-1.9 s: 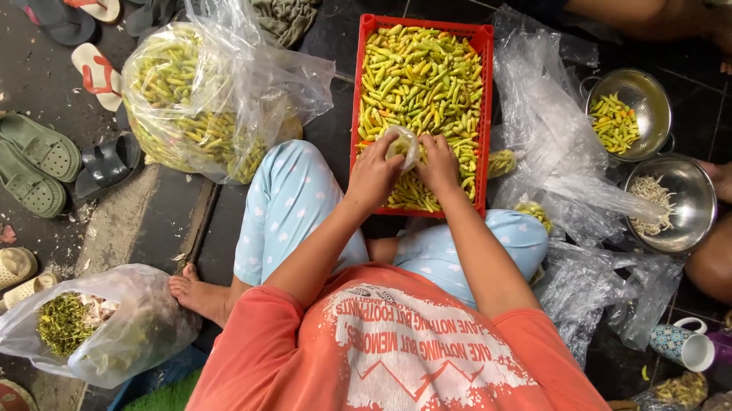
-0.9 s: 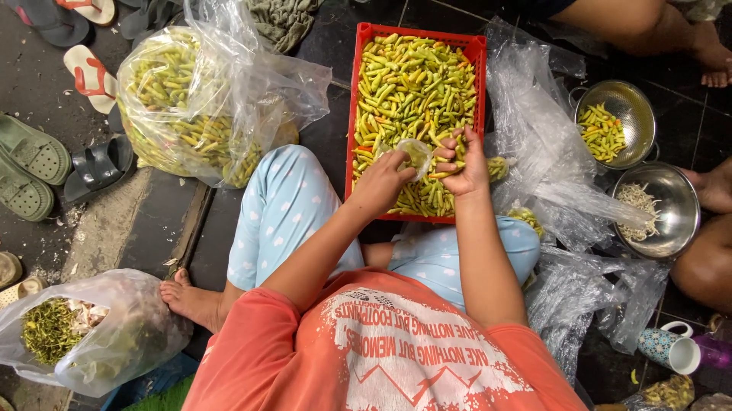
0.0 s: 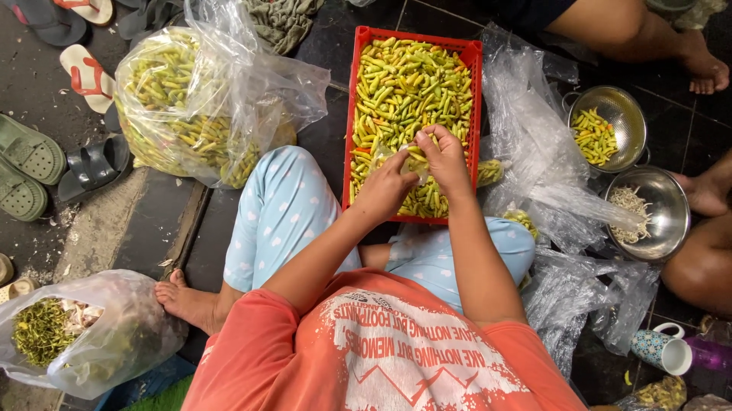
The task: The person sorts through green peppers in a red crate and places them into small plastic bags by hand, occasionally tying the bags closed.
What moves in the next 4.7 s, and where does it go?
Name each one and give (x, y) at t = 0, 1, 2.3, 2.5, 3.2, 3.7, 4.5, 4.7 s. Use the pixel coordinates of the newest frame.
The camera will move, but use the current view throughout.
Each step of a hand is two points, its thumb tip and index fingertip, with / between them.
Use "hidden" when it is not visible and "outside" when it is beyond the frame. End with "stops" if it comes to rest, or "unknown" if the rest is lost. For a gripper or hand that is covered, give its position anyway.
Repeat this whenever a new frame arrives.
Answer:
left hand: (414, 183)/(415, 183) (403, 180)/(403, 176) (395, 169)/(397, 167) (399, 170)/(398, 166) (405, 175)/(404, 169) (405, 173)/(402, 170) (412, 179)/(412, 177) (411, 179)/(413, 178)
right hand: (419, 131)/(419, 136) (457, 121)/(444, 127) (438, 136)/(434, 133) (440, 137)/(430, 140) (449, 134)/(440, 139) (435, 140)/(430, 146) (423, 128)/(423, 124) (433, 121)/(429, 121)

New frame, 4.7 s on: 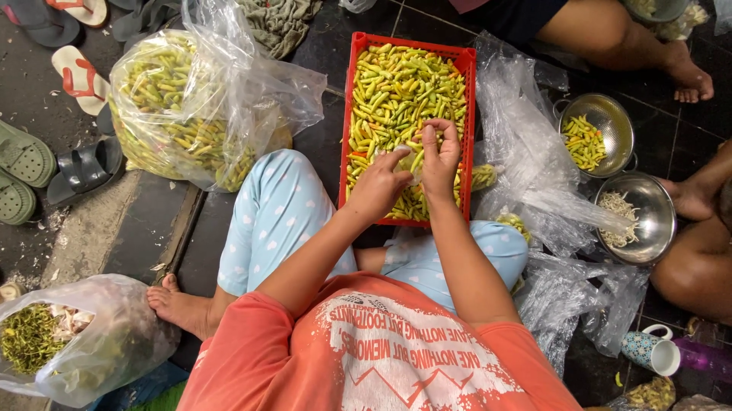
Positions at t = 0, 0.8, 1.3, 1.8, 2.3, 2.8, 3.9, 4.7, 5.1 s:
small clear plastic bag of peppers: (411, 162) (409, 166) (401, 151) (398, 155) (410, 142) (414, 153) (417, 155) (416, 167) (421, 157)
left hand: (408, 183)/(410, 182) (406, 184)/(407, 182) (396, 161)/(394, 158) (389, 164)/(391, 163) (399, 158)/(401, 161) (411, 168)/(410, 168) (411, 177)/(416, 175) stops
right hand: (430, 126)/(427, 126) (442, 149)/(405, 136) (396, 177)/(421, 158) (423, 154)/(428, 142) (437, 148)/(421, 142) (470, 136)/(455, 132) (457, 123)/(436, 119) (453, 129)/(452, 127) (431, 166)/(433, 146)

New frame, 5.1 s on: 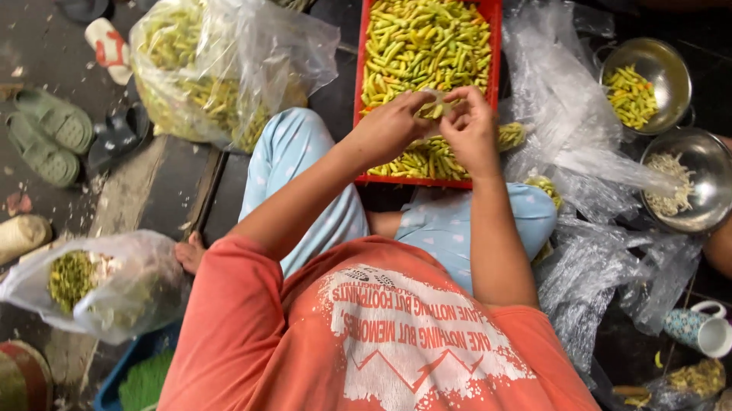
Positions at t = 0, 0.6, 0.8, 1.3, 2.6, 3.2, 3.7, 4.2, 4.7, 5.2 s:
small clear plastic bag of peppers: (432, 111) (418, 126) (425, 112) (425, 116) (432, 90) (403, 131) (442, 174) (459, 204) (486, 185) (426, 208)
left hand: (423, 137)/(427, 134) (429, 107)/(420, 109) (435, 78)/(437, 63) (500, 94)/(499, 104) (431, 106)/(430, 101) (426, 97)/(428, 55) (458, 156)/(465, 165) (498, 185)/(485, 194) (494, 196)/(479, 190) (318, 104)/(273, 76)
right hand: (444, 121)/(446, 97) (445, 117)/(449, 113) (457, 88)/(463, 78) (351, 216)/(353, 213) (463, 105)/(480, 109) (417, 93)/(429, 104) (480, 99)/(485, 72) (505, 197)/(554, 183) (493, 208)/(545, 202) (434, 205)/(428, 218)

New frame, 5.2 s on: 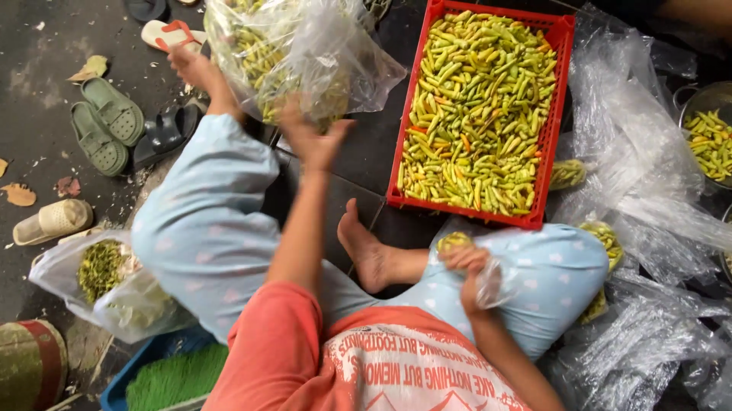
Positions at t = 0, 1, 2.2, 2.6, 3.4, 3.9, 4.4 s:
small clear plastic bag of peppers: (464, 253) (432, 240) (450, 260) (429, 251) (403, 241) (404, 241) (422, 234)
large clear bag of peppers: (288, 57) (295, 5) outside stops
left hand: (359, 129)/(318, 97) (298, 48)/outside (471, 218)/(462, 205) (421, 243)/(425, 265) (410, 252)/(419, 254) (417, 256)/(407, 253) (402, 257)/(409, 247)
right hand: (474, 253)/(464, 264) (445, 238)/(429, 253) (441, 244)/(443, 260) (413, 263)/(416, 269) (425, 278)/(442, 263) (413, 275)/(418, 264) (410, 257)/(415, 259)

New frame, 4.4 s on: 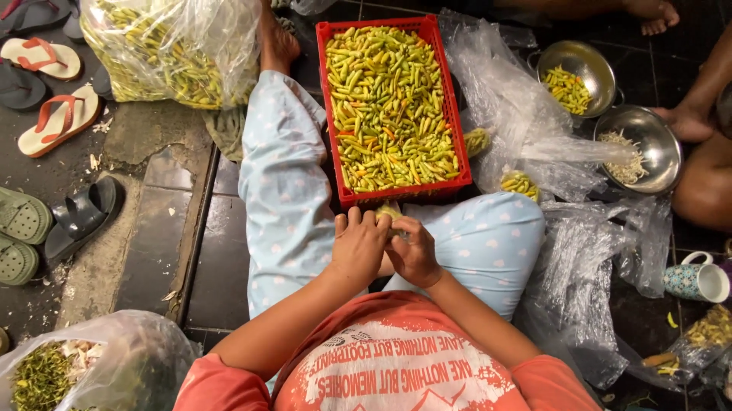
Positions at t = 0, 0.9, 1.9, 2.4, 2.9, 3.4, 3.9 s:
small clear plastic bag of peppers: (388, 217) (394, 271) (380, 200) (393, 196) (394, 190) stops
left hand: (377, 246)/(380, 233) (394, 268)/(390, 273) (376, 207)/(381, 202) (382, 193)/(388, 187) (385, 178)/(387, 174) (391, 180)/(392, 177) (394, 182)/(395, 180)
right hand: (384, 240)/(389, 241) (393, 247)/(392, 257) (376, 193)/(383, 195) (381, 192)/(387, 184) (392, 183)/(405, 172) (399, 177)/(405, 169) (397, 180)/(389, 178)

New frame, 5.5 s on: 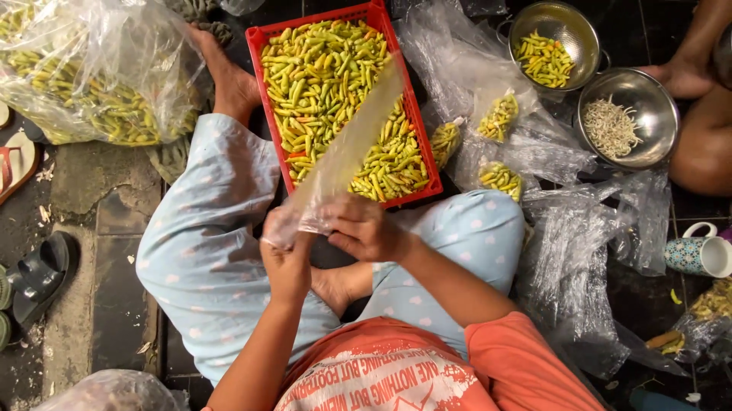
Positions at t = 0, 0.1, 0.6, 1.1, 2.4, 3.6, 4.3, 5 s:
empty small clear plastic bag: (329, 177) (326, 171) (307, 178) (306, 233) (348, 249) (292, 206) (320, 204) (312, 223)
empty small clear plastic bag: (357, 135) (341, 130) (298, 156) (335, 163) (382, 115) stops
left hand: (312, 224)/(295, 211) (319, 241)/(309, 229) (341, 239)/(326, 246) (294, 225)/(291, 229) (343, 253)/(316, 246) (327, 241)/(324, 236) (311, 235)/(312, 233) (336, 250)/(343, 245)
right hand: (328, 238)/(323, 225) (314, 258)/(320, 218) (340, 208)/(339, 211) (356, 199)/(367, 191) (353, 213)/(360, 213) (337, 233)/(332, 217) (331, 239)/(327, 222) (334, 234)/(342, 237)

